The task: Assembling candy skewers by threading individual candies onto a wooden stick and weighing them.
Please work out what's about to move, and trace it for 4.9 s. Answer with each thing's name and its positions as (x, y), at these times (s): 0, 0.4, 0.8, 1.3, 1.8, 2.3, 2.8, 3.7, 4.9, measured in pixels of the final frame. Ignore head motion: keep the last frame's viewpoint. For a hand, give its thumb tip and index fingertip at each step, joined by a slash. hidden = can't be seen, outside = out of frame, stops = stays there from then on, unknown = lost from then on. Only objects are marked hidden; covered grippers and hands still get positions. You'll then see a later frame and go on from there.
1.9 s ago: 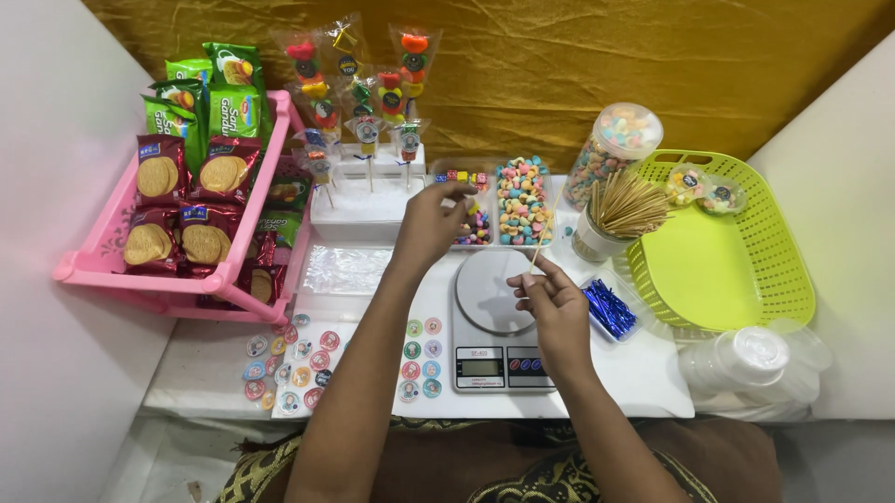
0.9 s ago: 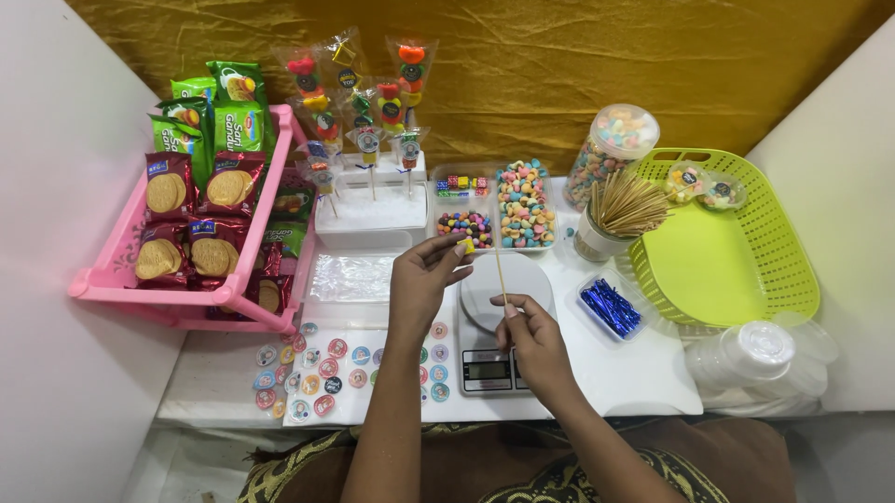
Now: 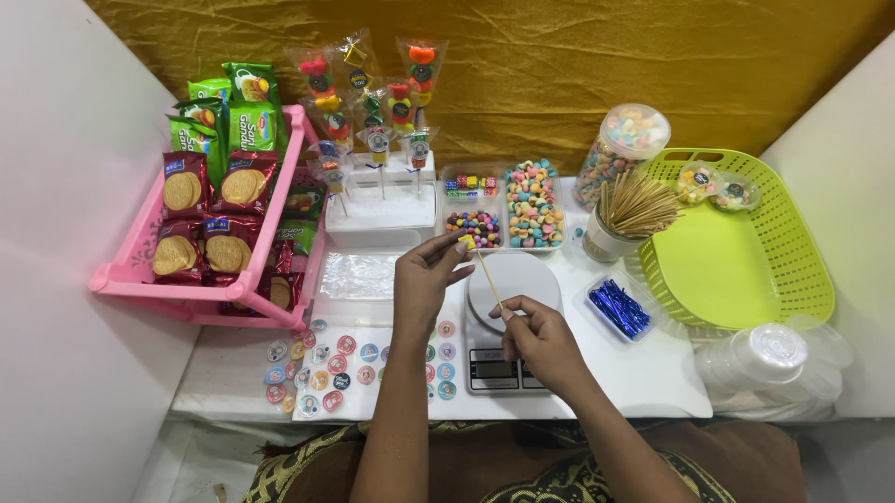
wooden skewer: (499, 299) (496, 300) (506, 297) (519, 266) (506, 294) (499, 300) (498, 301) (505, 309) (492, 304)
yellow cube candy: (467, 242) (470, 243) (461, 238) (468, 240) (469, 240) (470, 239) (468, 239) (488, 254) (457, 248)
left hand: (466, 244)/(463, 229) (469, 246)/(465, 232) (460, 242)/(457, 228) (466, 243)/(464, 230) (468, 242)/(464, 229) (469, 242)/(465, 228) (467, 242)/(465, 228) (488, 258)/(485, 243) (452, 245)/(451, 227)
right hand: (506, 312)/(489, 316) (506, 314)/(487, 319) (513, 303)/(497, 306) (518, 244)/(503, 241) (514, 306)/(497, 305) (506, 310)/(488, 311) (505, 312)/(487, 313) (507, 309)/(489, 308) (502, 315)/(485, 315)

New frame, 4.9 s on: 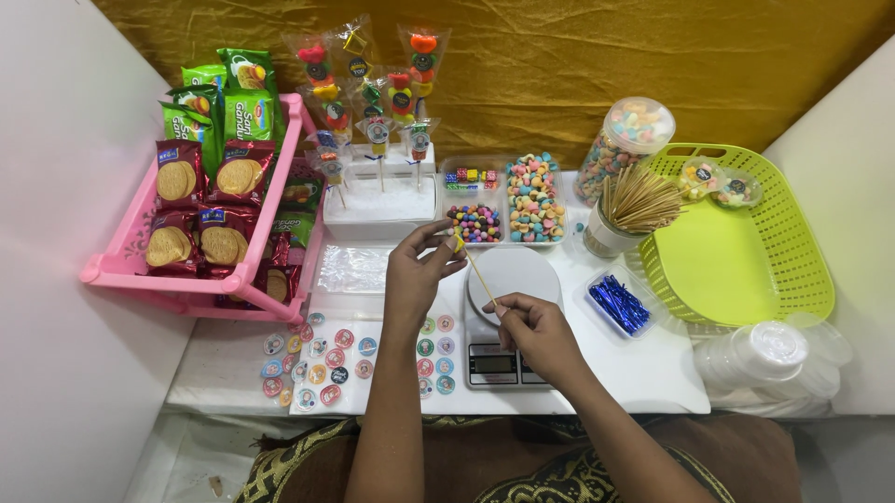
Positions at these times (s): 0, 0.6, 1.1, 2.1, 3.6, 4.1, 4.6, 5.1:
wooden skewer: (492, 299) (490, 301) (496, 306) (509, 292) (523, 269) (522, 270) (520, 272) (515, 274)
yellow cube candy: (457, 242) (463, 244) (478, 250) (507, 272) (520, 253) (518, 256) (516, 257) (511, 260)
left hand: (453, 239)/(452, 221) (460, 240)/(461, 234) (476, 247)/(476, 239) (509, 271)/(508, 260) (488, 178)/(488, 174) (487, 178)/(494, 175) (483, 177)/(486, 173) (501, 181)/(505, 167)
right hand: (502, 311)/(485, 310) (496, 312)/(479, 310) (499, 309)/(482, 308) (513, 294)/(497, 301) (526, 274)/(510, 280) (526, 276)/(509, 282) (523, 278)/(507, 283) (518, 281)/(502, 287)

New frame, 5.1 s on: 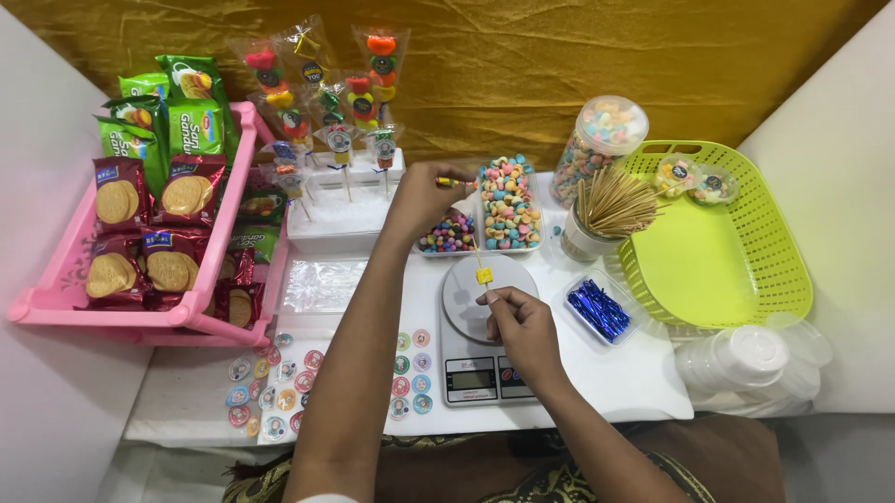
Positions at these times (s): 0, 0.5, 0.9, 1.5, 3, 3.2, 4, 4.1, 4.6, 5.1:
wooden skewer: (488, 291) (474, 309) (472, 315) (468, 317) (475, 315) (477, 314) (494, 296) stops
yellow cube candy: (484, 275) (468, 293) (466, 301) (461, 305) (472, 296) (474, 295) (491, 278) stops
orange cube candy: hidden (443, 245) (435, 257) (444, 260) (468, 283) (470, 281) (488, 264) stops
left hand: (469, 193)/(474, 178) (448, 248)/(441, 236) (434, 256)/(434, 238) (443, 258)/(439, 247) (466, 276)/(469, 269) (462, 275)/(467, 265) (453, 183)/(458, 184) (452, 182)/(456, 182) (449, 182)/(455, 179) (460, 171)/(467, 165)
right hand: (491, 297)/(475, 304) (477, 315)/(461, 323) (476, 322)/(461, 332) (472, 325)/(457, 335) (480, 318)/(463, 327) (481, 317)/(465, 324) (497, 301)/(481, 307) stops

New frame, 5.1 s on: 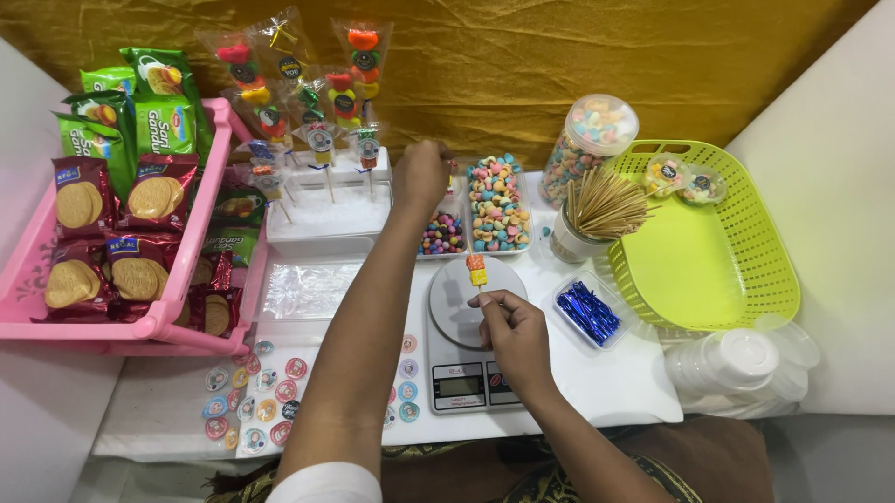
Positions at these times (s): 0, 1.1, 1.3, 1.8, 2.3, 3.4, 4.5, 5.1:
wooden skewer: (481, 293) (453, 324) (452, 327) (450, 327) (453, 326) (461, 324) stops
yellow cube candy: (478, 277) (447, 306) (444, 310) (443, 309) (447, 309) (454, 307) stops
orange cube candy: (475, 263) (441, 292) (438, 295) (438, 295) (443, 294) (449, 293) stops
red cube candy: hidden (415, 269) (416, 271) (426, 274) (433, 280) (442, 281) stops
left hand: (446, 167)/(454, 161) (414, 261)/(411, 250) (419, 263)/(417, 250) (428, 267)/(426, 258) (436, 275)/(436, 265) (455, 295)/(448, 270) (442, 277)/(447, 271) (445, 277)/(449, 270)
right hand: (485, 300)/(468, 306) (457, 327)/(442, 337) (455, 328)/(439, 338) (454, 331)/(437, 340) (456, 330)/(441, 339) (458, 320)/(444, 325) stops

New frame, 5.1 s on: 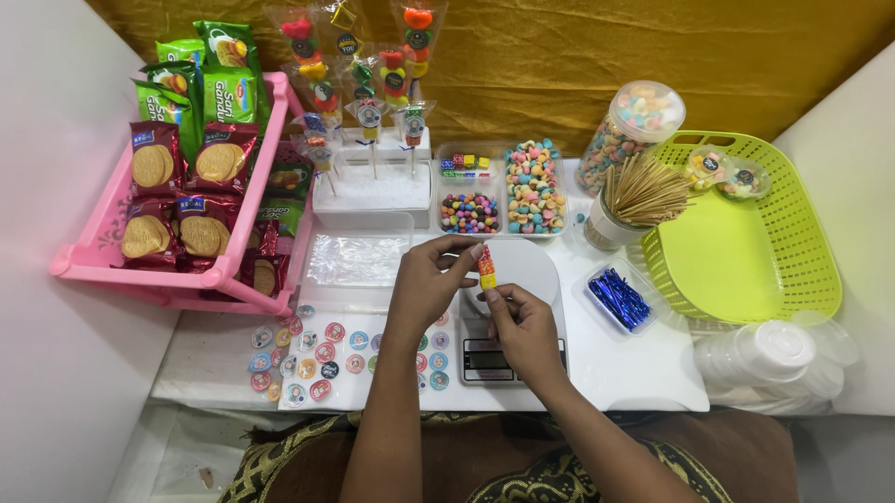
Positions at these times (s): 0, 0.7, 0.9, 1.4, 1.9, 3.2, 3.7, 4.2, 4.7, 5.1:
wooden skewer: (492, 296) (502, 286) (500, 287) (501, 287) (500, 287) (515, 283) (561, 262) (529, 278) (508, 283) (499, 290)
yellow cube candy: (488, 281) (498, 270) (496, 271) (495, 271) (496, 272) (509, 266) (563, 246) (528, 263) (502, 268) (492, 275)
orange cube candy: (485, 267) (495, 256) (493, 257) (493, 257) (493, 257) (505, 251) (567, 230) (528, 247) (498, 253) (486, 261)
red cube candy: (482, 253) (491, 241) (489, 244) (489, 244) (489, 243) (500, 236) (570, 214) (529, 231) (492, 237) (477, 248)
small clear plastic bag: hidden hidden hidden hidden (364, 253) (435, 313) (501, 250) (497, 252) (463, 217) (444, 211)
left hand: (483, 248)/(486, 243) (377, 252)/(383, 234) (372, 279)/(379, 252) (371, 276)/(373, 256) (357, 248)/(361, 245) (443, 298)/(448, 248) (509, 295)/(501, 234) (495, 259)/(498, 237) (454, 226)/(460, 216) (438, 218)/(445, 211)
right hand: (491, 289)/(477, 301) (500, 278)/(486, 289) (499, 279)/(486, 289) (500, 280)/(486, 290) (498, 279)/(485, 291) (513, 273)/(499, 283) (562, 259)/(543, 269) (525, 272)/(510, 277) (503, 274)/(492, 288) (496, 283)/(489, 295)

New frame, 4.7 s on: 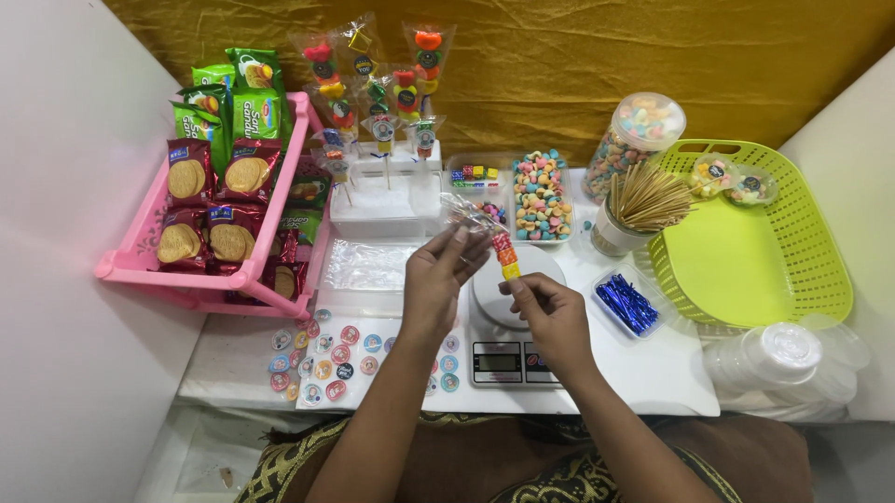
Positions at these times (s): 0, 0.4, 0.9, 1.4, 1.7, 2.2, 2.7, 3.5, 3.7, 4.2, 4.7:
wooden skewer: (516, 285) (507, 292) (510, 289) (512, 284) (499, 273) (494, 262) (494, 257) (494, 252) (494, 253) (489, 256) (477, 267)
yellow cube candy: (510, 271) (500, 278) (503, 275) (506, 267) (487, 250) (479, 234) (479, 226) (481, 220) (479, 221) (475, 223) (462, 231)
orange cube candy: (506, 257) (494, 264) (496, 261) (501, 253) (481, 238) (473, 223) (473, 214) (475, 208) (474, 207) (471, 209) (456, 216)
red cube candy: (501, 242) (486, 252) (489, 249) (495, 242) (474, 225) (466, 211) (468, 202) (470, 195) (468, 195) (466, 195) (451, 202)
small clear plastic bag: (473, 224) (455, 217) (476, 226) (491, 238) (484, 241) (483, 238) (483, 233) (484, 229) (483, 230) (479, 233) (467, 243)
left hand: (464, 232)/(470, 223) (449, 224)/(455, 218) (468, 232)/(474, 229) (508, 259)/(503, 246) (495, 252)/(489, 241) (502, 261)/(497, 252) (503, 264)/(500, 255) (508, 270)/(507, 258) (509, 272)/(507, 260) (503, 273)/(502, 258) (481, 257)/(496, 222)
right hand: (511, 276)/(500, 291) (505, 285)/(498, 297) (509, 283)/(502, 291) (506, 279)/(497, 300) (509, 288)/(499, 304) (510, 286)/(501, 308) (511, 285)/(500, 309) (509, 284)/(500, 301) (508, 284)/(499, 298) (501, 288)/(491, 299) (494, 298)/(485, 312)

